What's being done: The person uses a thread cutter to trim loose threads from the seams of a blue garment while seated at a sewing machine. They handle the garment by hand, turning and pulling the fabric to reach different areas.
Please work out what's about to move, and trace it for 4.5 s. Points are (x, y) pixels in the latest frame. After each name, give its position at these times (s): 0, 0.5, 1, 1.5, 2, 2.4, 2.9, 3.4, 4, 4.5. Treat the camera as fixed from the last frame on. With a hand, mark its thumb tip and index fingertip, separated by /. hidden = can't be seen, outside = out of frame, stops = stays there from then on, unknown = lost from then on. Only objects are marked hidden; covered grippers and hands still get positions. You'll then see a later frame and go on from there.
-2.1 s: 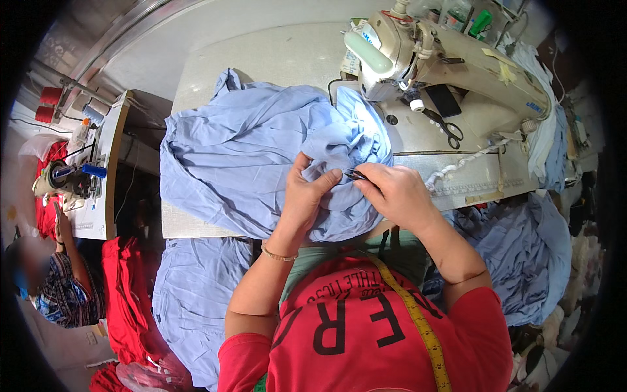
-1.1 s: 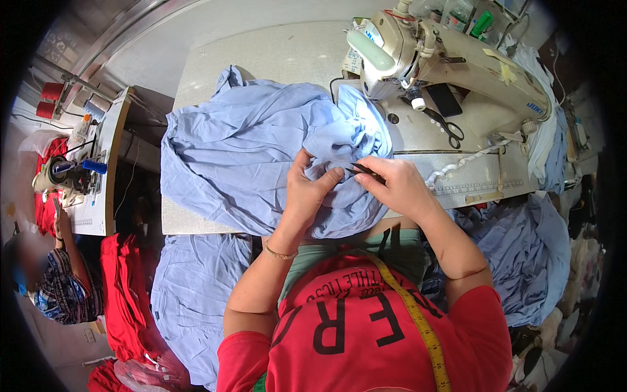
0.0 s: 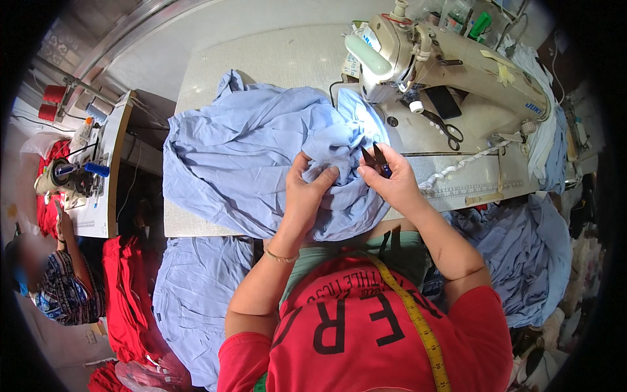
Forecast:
black thread cutter: (378, 163) (376, 164) (373, 162) (373, 154) (369, 153) (370, 151) (365, 139) (355, 155) (353, 159) (365, 153)
left hand: (336, 170)/(325, 152) (355, 202)/(357, 175) (349, 176)/(346, 149) (340, 169)/(337, 159) (334, 166)/(335, 163) (335, 165)/(335, 165) (329, 158)/(332, 158) (336, 163)/(335, 160) (338, 163)/(335, 157) (341, 166)/(338, 167)
right hand: (358, 173)/(360, 164) (355, 169)/(350, 147) (352, 171)/(346, 150) (352, 167)/(346, 152) (348, 165)/(340, 150) (350, 158)/(344, 147) (354, 149)/(359, 131) (346, 160)/(348, 146) (348, 160)/(351, 152) (350, 162)/(348, 154)

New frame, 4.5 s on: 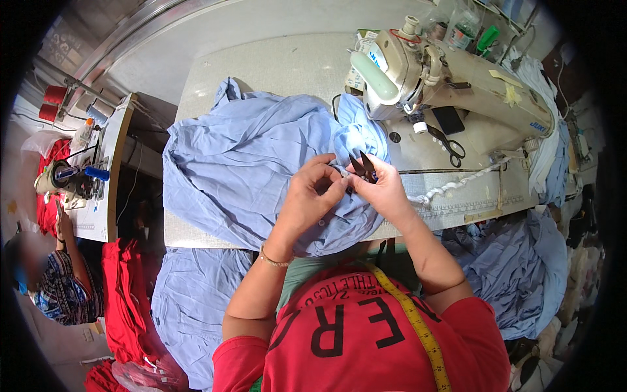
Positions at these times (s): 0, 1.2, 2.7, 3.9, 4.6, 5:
light blue shirt: (270, 165) (272, 166) (274, 166) (274, 166) (284, 162) (284, 162)
black thread cutter: (365, 170) (353, 185) (352, 184) (354, 184) (393, 186) (412, 187)
white braided cord: (457, 183) (456, 184) (455, 184) (454, 184) (483, 172) (481, 176)
left hand: (341, 183)/(338, 183) (341, 186)/(341, 181) (344, 186)/(342, 181) (339, 187)/(339, 183) (435, 176)/(434, 172) (440, 139)/(438, 140)
right hand: (350, 178)/(349, 170) (358, 196)/(358, 181) (355, 192)/(357, 182) (357, 190)/(361, 184) (414, 194)/(417, 175) (415, 202)/(421, 177)

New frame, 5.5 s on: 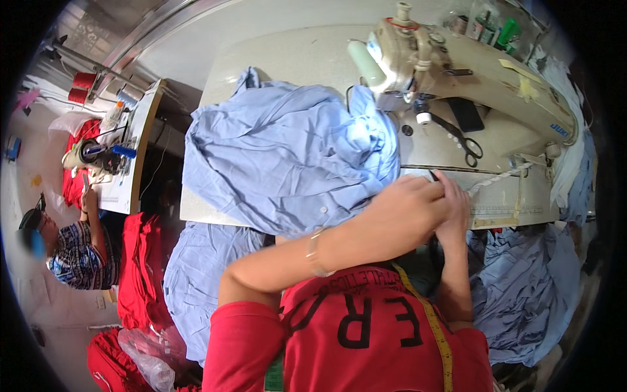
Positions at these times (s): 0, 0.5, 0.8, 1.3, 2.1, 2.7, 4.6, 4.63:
light blue shirt: (289, 152) (276, 153) (275, 156) (289, 149) (289, 149) (273, 158) (272, 152) (272, 152)
black thread cutter: (434, 178) (345, 195) (356, 199) (391, 218) (451, 190) (385, 156) (327, 201) (329, 202)
white braided cord: (498, 177) (460, 191) (461, 189) (479, 183) (491, 183) (473, 187) (456, 181) (456, 182)
left hand: (427, 212)/(428, 206) (309, 199)/(310, 187) (329, 208)/(328, 200) (383, 177)/(389, 172) (393, 208)/(397, 201) (342, 187)/(338, 169) (305, 148)/(324, 151) (305, 148)/(324, 152)
right hand: (434, 195)/(437, 180) (353, 205)/(343, 188) (357, 206)/(349, 183) (394, 219)/(385, 200) (428, 189)/(426, 182) (367, 163)/(371, 157) (336, 196)/(323, 180) (337, 198)/(322, 182)

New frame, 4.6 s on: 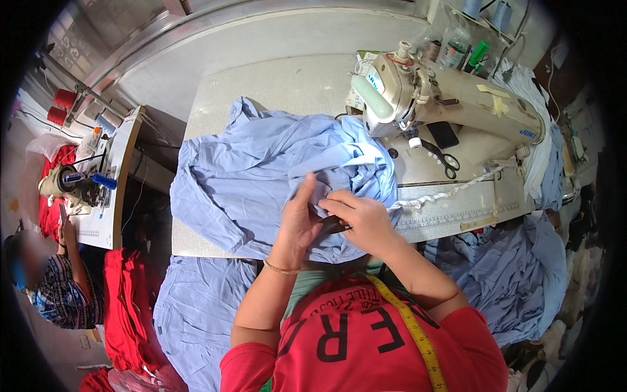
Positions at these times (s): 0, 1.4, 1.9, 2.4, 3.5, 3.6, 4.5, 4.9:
black thread cutter: (333, 224) (357, 185) (362, 187) (355, 187) (359, 190) (349, 189) (345, 185) (343, 182)
white braided cord: (446, 194) (456, 188) (455, 189) (456, 188) (453, 190) (453, 190) (455, 189) (458, 186)
left hand: (307, 175)/(322, 177) (336, 185)/(330, 170) (336, 187)/(330, 171) stops
right hand: (339, 220)/(326, 206) (361, 193)/(364, 180) (356, 195)/(363, 180) (358, 195)/(361, 182) (353, 196)/(359, 183) (354, 196)/(357, 185) (356, 191)/(354, 182) (357, 188)/(351, 181)

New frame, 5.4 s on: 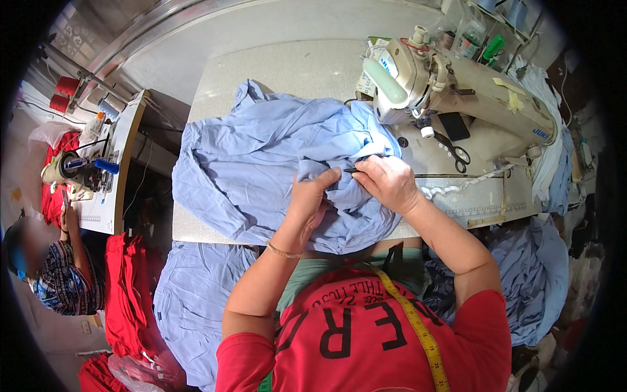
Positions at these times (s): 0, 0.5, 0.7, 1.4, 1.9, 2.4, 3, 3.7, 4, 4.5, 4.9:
black thread cutter: (353, 171) (396, 161) (374, 185) (384, 168) (382, 166) (380, 171) (368, 161) (369, 181) (359, 181) (355, 177) (354, 177)
left hand: (339, 172)/(334, 158) (338, 172)/(332, 158) (344, 192)/(335, 165) (351, 188)/(343, 175) (344, 178)/(348, 176) (345, 183)/(344, 187) (343, 179)/(343, 187) (343, 178)/(347, 184) (344, 177)/(348, 182) (343, 178)/(345, 181) (343, 177)/(342, 183)
right hand: (357, 176)/(361, 168) (379, 170)/(383, 149) (354, 210)/(360, 170) (361, 176)/(357, 171) (359, 175)/(356, 168) (357, 177)/(351, 166) (349, 171)/(345, 157) (365, 193)/(368, 177) (364, 190)/(364, 176) (364, 189)/(361, 175) (358, 186)/(356, 174)

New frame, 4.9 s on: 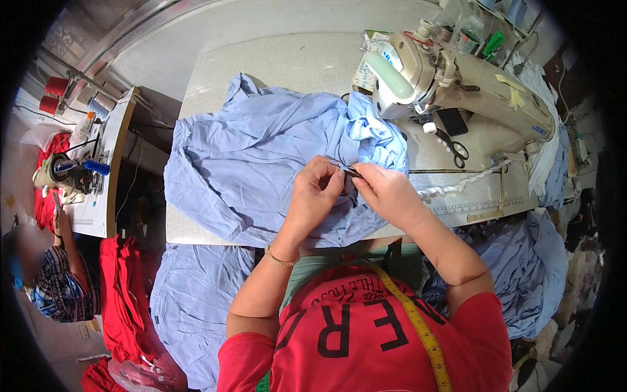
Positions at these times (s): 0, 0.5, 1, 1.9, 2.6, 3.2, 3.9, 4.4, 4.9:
light blue shirt: (276, 162) (275, 162) (275, 161) (276, 162) (275, 164) (275, 164) (291, 163) (306, 164) (288, 163)
black thread cutter: (353, 172) (345, 171) (344, 174) (345, 173) (342, 174) (339, 171) (388, 177) (464, 140) (406, 183)
white braided cord: (462, 184) (463, 183) (462, 184) (462, 186) (461, 185) (462, 185) (476, 180) (445, 183) (477, 185)
left hand: (341, 173)/(340, 179) (339, 173)/(334, 178) (337, 176)/(337, 179) (337, 176)/(335, 183) (337, 176)/(332, 183) (339, 176)/(332, 182) (360, 186)/(359, 181) (362, 186)/(362, 171) (345, 192)/(326, 170)
right hand: (357, 182)/(355, 170) (355, 180)/(355, 173) (354, 182)/(357, 179) (351, 183)/(356, 176) (350, 181)/(353, 176) (355, 182)/(352, 175) (369, 186)/(373, 178) (456, 140)/(460, 139) (386, 188)/(384, 182)

